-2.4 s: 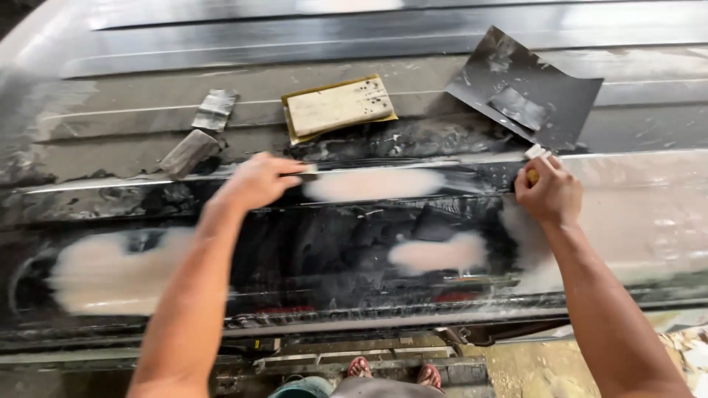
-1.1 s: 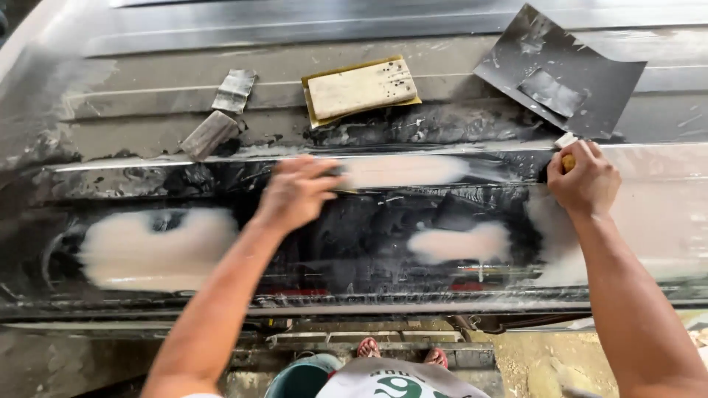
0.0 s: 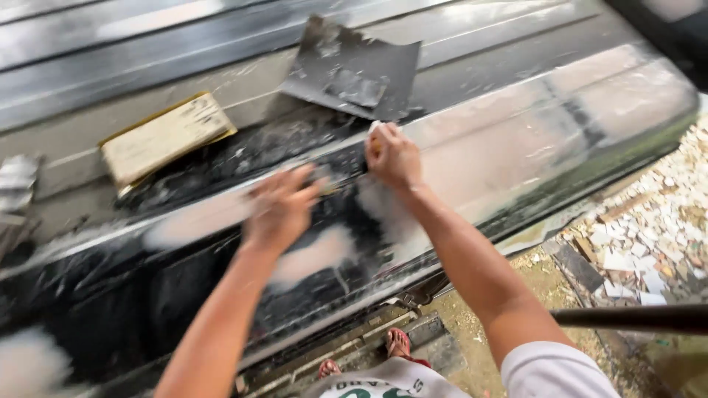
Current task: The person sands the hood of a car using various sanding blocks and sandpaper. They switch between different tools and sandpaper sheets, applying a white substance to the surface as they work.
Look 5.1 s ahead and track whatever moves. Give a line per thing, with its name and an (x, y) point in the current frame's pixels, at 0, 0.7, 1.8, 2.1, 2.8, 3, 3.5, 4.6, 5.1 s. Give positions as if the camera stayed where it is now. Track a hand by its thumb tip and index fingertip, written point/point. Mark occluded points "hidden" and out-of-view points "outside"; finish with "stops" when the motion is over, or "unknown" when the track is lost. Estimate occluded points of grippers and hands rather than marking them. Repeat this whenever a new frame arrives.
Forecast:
small grey sanding block with sandpaper: (313, 180) (235, 172) (293, 138) stops
dark sandpaper sheet with tan backing: (354, 70) (354, 70) (354, 70) (354, 70) (354, 70) (354, 70) (363, 65) outside (376, 208)
small yellow sponge: (376, 147) (492, 149) (489, 158) (434, 204) hidden hidden hidden hidden hidden
left hand: (314, 203)/(320, 192) (248, 190)/(247, 168) (198, 302)/(171, 285) (201, 314)/(177, 295) (195, 319)/(167, 292) (192, 318)/(168, 288) (200, 311)/(177, 283) (322, 231)/(257, 211) (319, 247)/(313, 249)
right hand: (368, 143)/(374, 143) (473, 148)/(474, 142) (481, 160)/(485, 139) (421, 211)/(422, 192) outside (307, 394)/(288, 383) (415, 67)/(432, 68) outside (504, 147)/(491, 157)

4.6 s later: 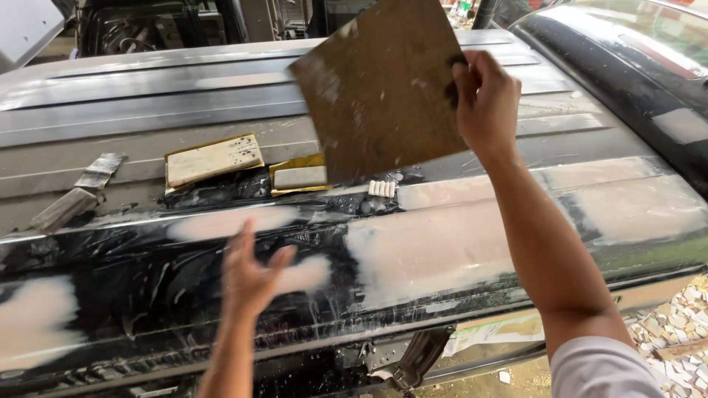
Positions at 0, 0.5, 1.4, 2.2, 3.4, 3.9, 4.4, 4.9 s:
dark sandpaper sheet with tan backing: (382, 88) (349, 246) (345, 316) (360, 317) (366, 325) (373, 318) (380, 306) (391, 303)
left hand: (283, 246)/(243, 221) (276, 258)/(273, 260) (329, 283)/(335, 269) (332, 307)/(328, 304) (330, 301)/(330, 300) (335, 287)/(334, 290) (337, 283)/(338, 282) (353, 293)/(348, 293)
right hand: (462, 70)/(457, 79) (452, 214)/(443, 221) (354, 286)/(335, 286) (365, 314)/(369, 295) (385, 272)/(382, 264) (398, 253)/(399, 256) (399, 254)/(404, 258) (415, 248)/(421, 250)

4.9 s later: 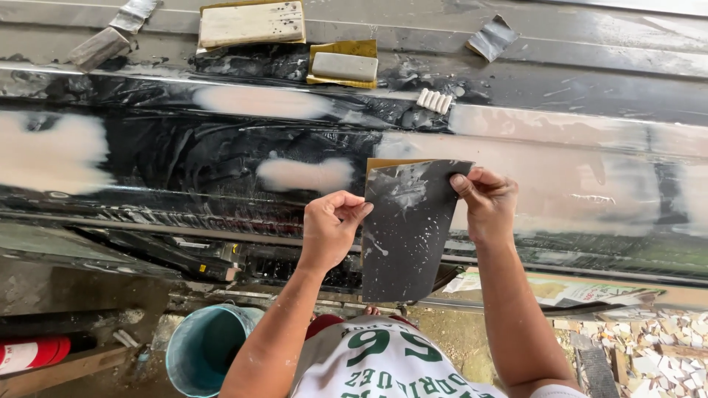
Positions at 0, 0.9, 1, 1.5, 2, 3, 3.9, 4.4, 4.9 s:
dark sandpaper sheet with tan backing: (409, 227) (395, 220) (397, 219) (421, 208) (411, 199) (399, 182) (387, 164) (391, 192) (441, 205)
left hand: (370, 206)/(366, 204) (358, 204)/(354, 204) (359, 203)/(355, 203) (379, 212)/(374, 209) (371, 203)/(365, 199) (366, 202)/(358, 199) (358, 198)/(346, 209) unknown
right hand: (454, 176)/(460, 180) (434, 190)/(435, 191) (436, 192)/(438, 198) (463, 177)/(465, 183) (450, 181)/(450, 188) (436, 190)/(439, 198) (449, 209)/(451, 218) (459, 219)/(459, 226) (514, 221)/(519, 130)

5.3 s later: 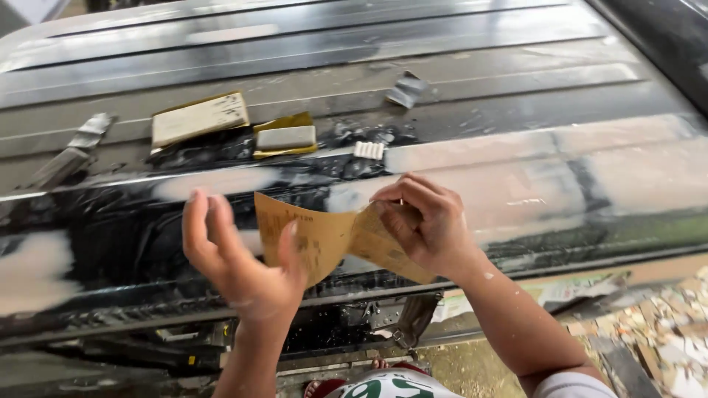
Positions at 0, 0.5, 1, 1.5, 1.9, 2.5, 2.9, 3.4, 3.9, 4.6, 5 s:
dark sandpaper sheet with tan backing: (343, 238) (353, 238) (357, 246) (359, 247) (351, 232) (369, 247) (454, 223) (375, 213) (374, 89) (383, 95) (383, 95)
torn half of tan-backed sandpaper: hidden hidden hidden hidden hidden hidden (288, 239) (334, 221) (342, 100) (341, 94) (341, 94)
left hand: (289, 225)/(221, 197) (340, 226)/(343, 221) (337, 225)/(344, 232) (331, 202)/(327, 217) (289, 195)/(296, 208) (319, 261)/(334, 265) (268, 237)/(279, 240) (299, 230)/(307, 212) (185, 318)/(180, 304) (168, 232)/(151, 216) (161, 231)/(152, 215)
right hand: (375, 204)/(371, 201) (342, 225)/(347, 225) (357, 218)/(360, 216) (377, 184)/(386, 198) (381, 249)/(373, 240) (428, 244)/(411, 242) (477, 217)/(467, 217) (389, 191)/(391, 199) (387, 70)/(414, 56) (209, 148)/(180, 97) (197, 142)/(181, 110)

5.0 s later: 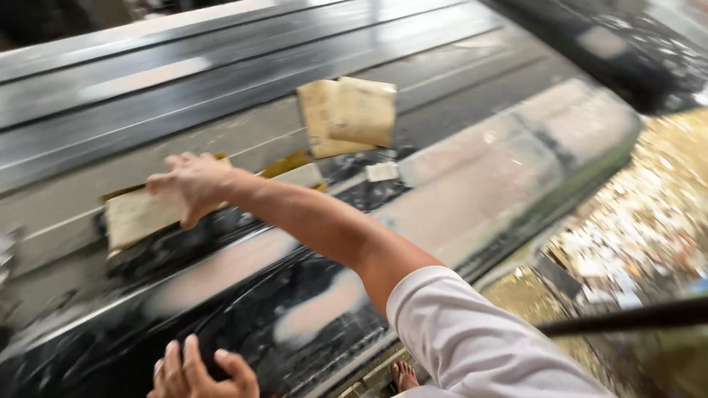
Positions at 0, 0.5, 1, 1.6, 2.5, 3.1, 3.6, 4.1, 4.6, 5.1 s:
large cream sanding block with sandpaper: (160, 208) (456, 149) (483, 142) (514, 123) (584, 129) (642, 123) (620, 183) (602, 235) (526, 111) (538, 110)
small white ridged soap piece: (382, 171) (382, 171) (382, 171) (354, 176) (490, 170) (560, 168) (493, 163) (420, 157) (330, 168) (330, 168)
left hand: (216, 352)/(191, 339) (223, 348)/(205, 333) (394, 202)/(395, 175) (358, 183)/(356, 164) (491, 184)/(502, 176) (554, 174)/(562, 168) (573, 90)/(570, 89) (433, 157)/(432, 144) (346, 199)/(348, 184) (276, 228)/(264, 227)
right hand: (187, 225)/(149, 192) (445, 170)/(453, 138) (463, 161)/(463, 135) (492, 135)/(490, 110) (563, 131)/(569, 113) (622, 128)/(647, 106) unknown

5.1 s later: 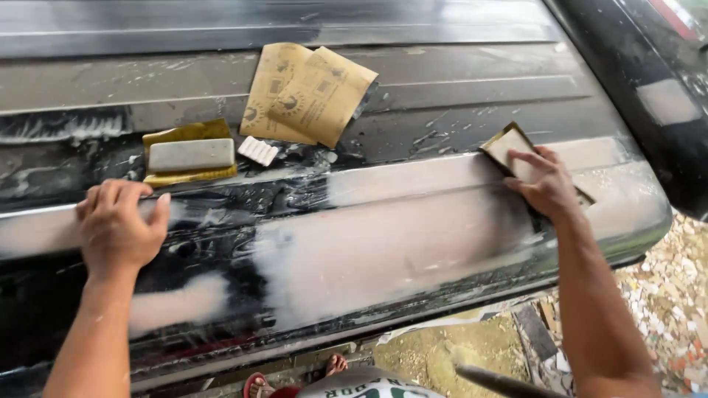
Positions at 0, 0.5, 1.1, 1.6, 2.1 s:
large cream sanding block with sandpaper: (534, 168) (504, 163) (341, 203) (360, 189) (457, 157)
right hand: (492, 192)/(502, 195) (462, 180)/(469, 155) (342, 222)/(332, 191) (359, 209)/(346, 181) (414, 168)/(415, 148)

